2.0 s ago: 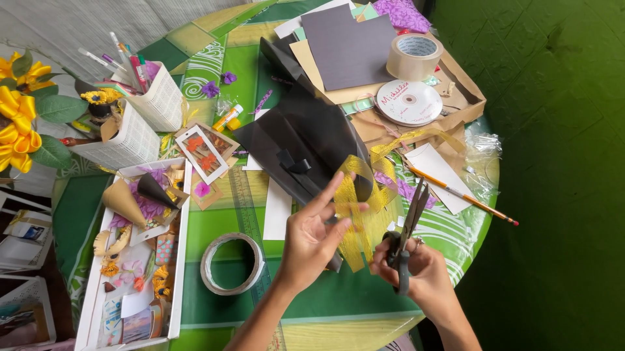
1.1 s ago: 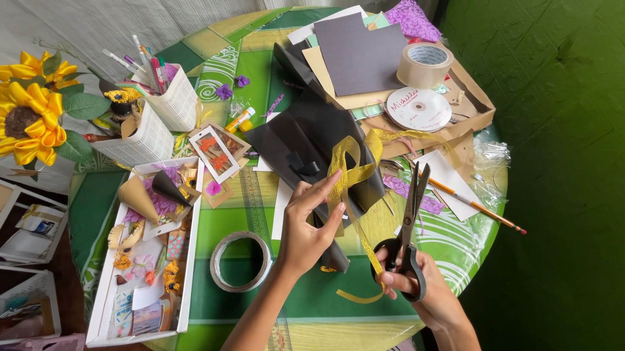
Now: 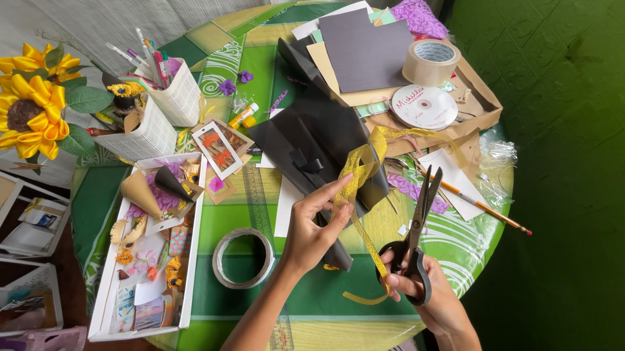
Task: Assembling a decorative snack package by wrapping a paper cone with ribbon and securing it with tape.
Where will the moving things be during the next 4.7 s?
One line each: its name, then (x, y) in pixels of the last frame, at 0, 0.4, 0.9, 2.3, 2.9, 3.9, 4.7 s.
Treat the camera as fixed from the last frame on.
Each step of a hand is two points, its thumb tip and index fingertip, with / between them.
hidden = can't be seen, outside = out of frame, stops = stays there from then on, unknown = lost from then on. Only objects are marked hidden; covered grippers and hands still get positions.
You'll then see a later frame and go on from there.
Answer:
black-handled scissors: (414, 241) (409, 250) (409, 251) (402, 254) (407, 255) (471, 233) (436, 270)
long gold ribbon: (363, 164) (366, 164) (363, 164) (358, 168) (355, 170) (349, 165) (345, 157)
left hand: (349, 206)/(352, 175) (353, 208)/(354, 177) (351, 208)/(365, 189) (341, 205)/(345, 167) (330, 192)/(340, 171) (332, 201)/(320, 150) (338, 197)/(327, 159)
right hand: (386, 278)/(400, 278) (380, 287)/(386, 287) (379, 286)/(381, 281) (371, 290)/(371, 275) (375, 291)/(373, 279) (427, 268)/(424, 251) (401, 308)/(396, 295)

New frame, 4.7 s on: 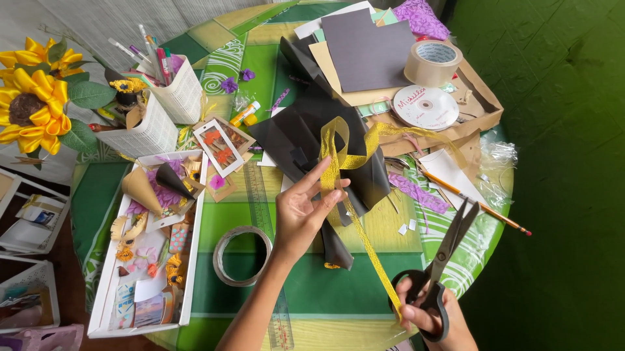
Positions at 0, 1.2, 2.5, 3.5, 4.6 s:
black-handled scissors: (436, 270) (405, 290) (433, 283) stops
long gold ribbon: (347, 156) (369, 154) (367, 164) (406, 185) (408, 185)
left hand: (340, 196)/(329, 158) (369, 224)/(364, 177) (343, 198)/(352, 173) (383, 261)/(402, 216) (385, 264)/(400, 212)
right hand: (401, 307)/(396, 295) (412, 334)/(372, 312) (436, 322)/(397, 299) (442, 317)/(428, 306) (441, 314)/(424, 301)

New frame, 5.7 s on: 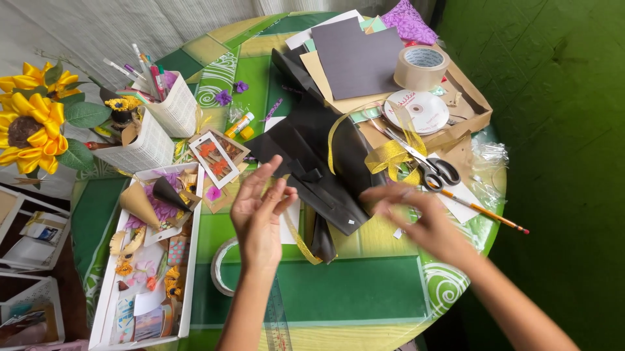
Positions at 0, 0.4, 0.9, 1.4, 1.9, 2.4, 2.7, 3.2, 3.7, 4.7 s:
short gold ribbon strip: (298, 239) (313, 195) (360, 180) (328, 235) (354, 228) (374, 245) (377, 230) (340, 315) (350, 245) (386, 256)
black paper cone with small sunflowers: (323, 241) (323, 241) (335, 251) (342, 210) (350, 223) (337, 244) (347, 257) (353, 277) (343, 224) (347, 230)
left hand: (280, 182)/(272, 166) (275, 179)/(264, 161) (322, 251)/(340, 235) (349, 254)/(350, 213) (335, 222)/(363, 229) (330, 236)/(347, 258) (336, 245)/(358, 256) (338, 254)/(373, 260) (325, 221)/(345, 229) (332, 235)/(368, 226)
right hand: (381, 212)/(369, 197) (345, 213)/(339, 218) (387, 189)/(377, 194) (353, 245)/(342, 233) (375, 233)/(370, 224) (383, 248)/(379, 236) (370, 249)/(373, 186) (371, 245)/(363, 243) (378, 229)/(373, 222) (371, 246)/(363, 224)

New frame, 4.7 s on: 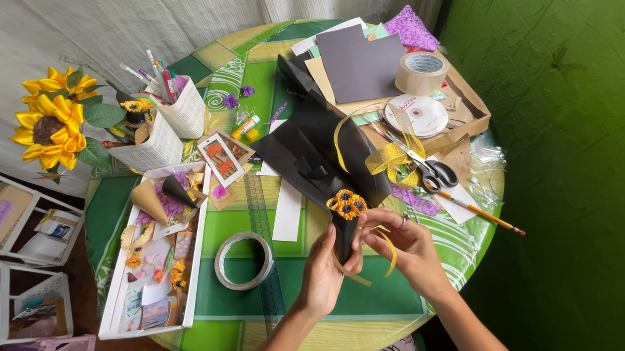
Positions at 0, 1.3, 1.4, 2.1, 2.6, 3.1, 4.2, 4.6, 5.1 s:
short gold ribbon strip: (383, 249) (411, 282) (408, 282) (418, 278) (355, 240) (308, 210) stops
black paper cone with small sunflowers: (345, 220) (364, 246) (365, 249) (377, 256) (363, 261) (341, 246) stops
white double-sided tape roll: (243, 260) (243, 260) (243, 260) (243, 260) (243, 260) (243, 260) (333, 285) (332, 285) (328, 291)
left hand: (332, 227)/(366, 220) (371, 269)/(378, 256) (373, 268)/(378, 259) (380, 275)/(378, 248) (350, 266)/(352, 252) (312, 274)/(294, 221) (359, 314)/(344, 273) (353, 316)/(340, 275) (339, 308)/(340, 276)
right hand: (368, 238)/(361, 218) (385, 263)/(388, 258) (384, 262)/(387, 258) (377, 269)/(381, 243) (370, 276)/(372, 250) (376, 299)/(384, 235) (359, 294)/(350, 262) (344, 287)/(342, 280) (430, 184)/(431, 168)

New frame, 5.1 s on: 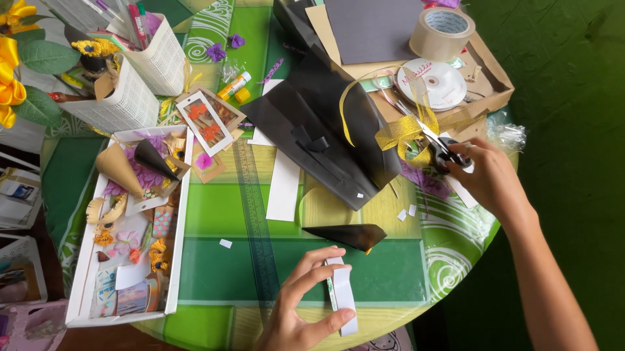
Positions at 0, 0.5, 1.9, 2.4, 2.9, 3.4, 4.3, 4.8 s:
black-handled scissors: (437, 142) (461, 117) (425, 279) (420, 278) (426, 285) (426, 282) (438, 182) (438, 182)
white double-sided tape roll: (341, 294) (337, 296) (344, 307) (344, 306) (346, 314) (345, 321) (353, 306) (350, 309)
small white piece of tape: hidden hidden hidden hidden (354, 286) (352, 289) (377, 295) (379, 299)
left hand: (351, 312)/(351, 273) (349, 318)/(348, 277) (359, 329)/(358, 281) (358, 328)/(359, 282) (359, 337)/(363, 286) (355, 345)/(342, 251) (368, 335)/(372, 272) (361, 337)/(372, 263)
right hand: (447, 167)/(449, 148) (475, 155)/(476, 115) (455, 312)/(410, 279) (454, 308)/(408, 279) (463, 321)/(411, 285) (461, 313)/(411, 279) (433, 238)/(416, 222) (385, 297)/(380, 299)

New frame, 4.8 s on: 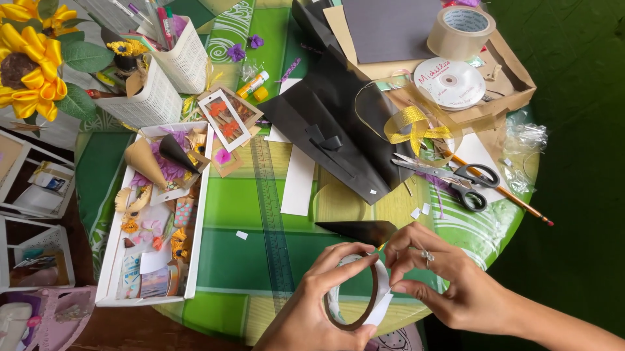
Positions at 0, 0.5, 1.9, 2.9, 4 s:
black paper cone with small sunflowers: (363, 231) (363, 231) (385, 252) (368, 226) (383, 219)
white double-sided tape roll: (357, 292) (251, 264) (246, 259) stops
small white piece of tape: (388, 289) (438, 224) (395, 187) (407, 241) (391, 238)
left hand: (369, 325)/(382, 254) (278, 278)/(265, 231) (371, 262)/(390, 238) (360, 238)/(380, 234) (369, 230)/(398, 216)
right hand: (393, 287)/(389, 289) (442, 231)/(433, 214) (403, 275)/(396, 188) (425, 242)/(424, 240) (411, 244)/(415, 183)

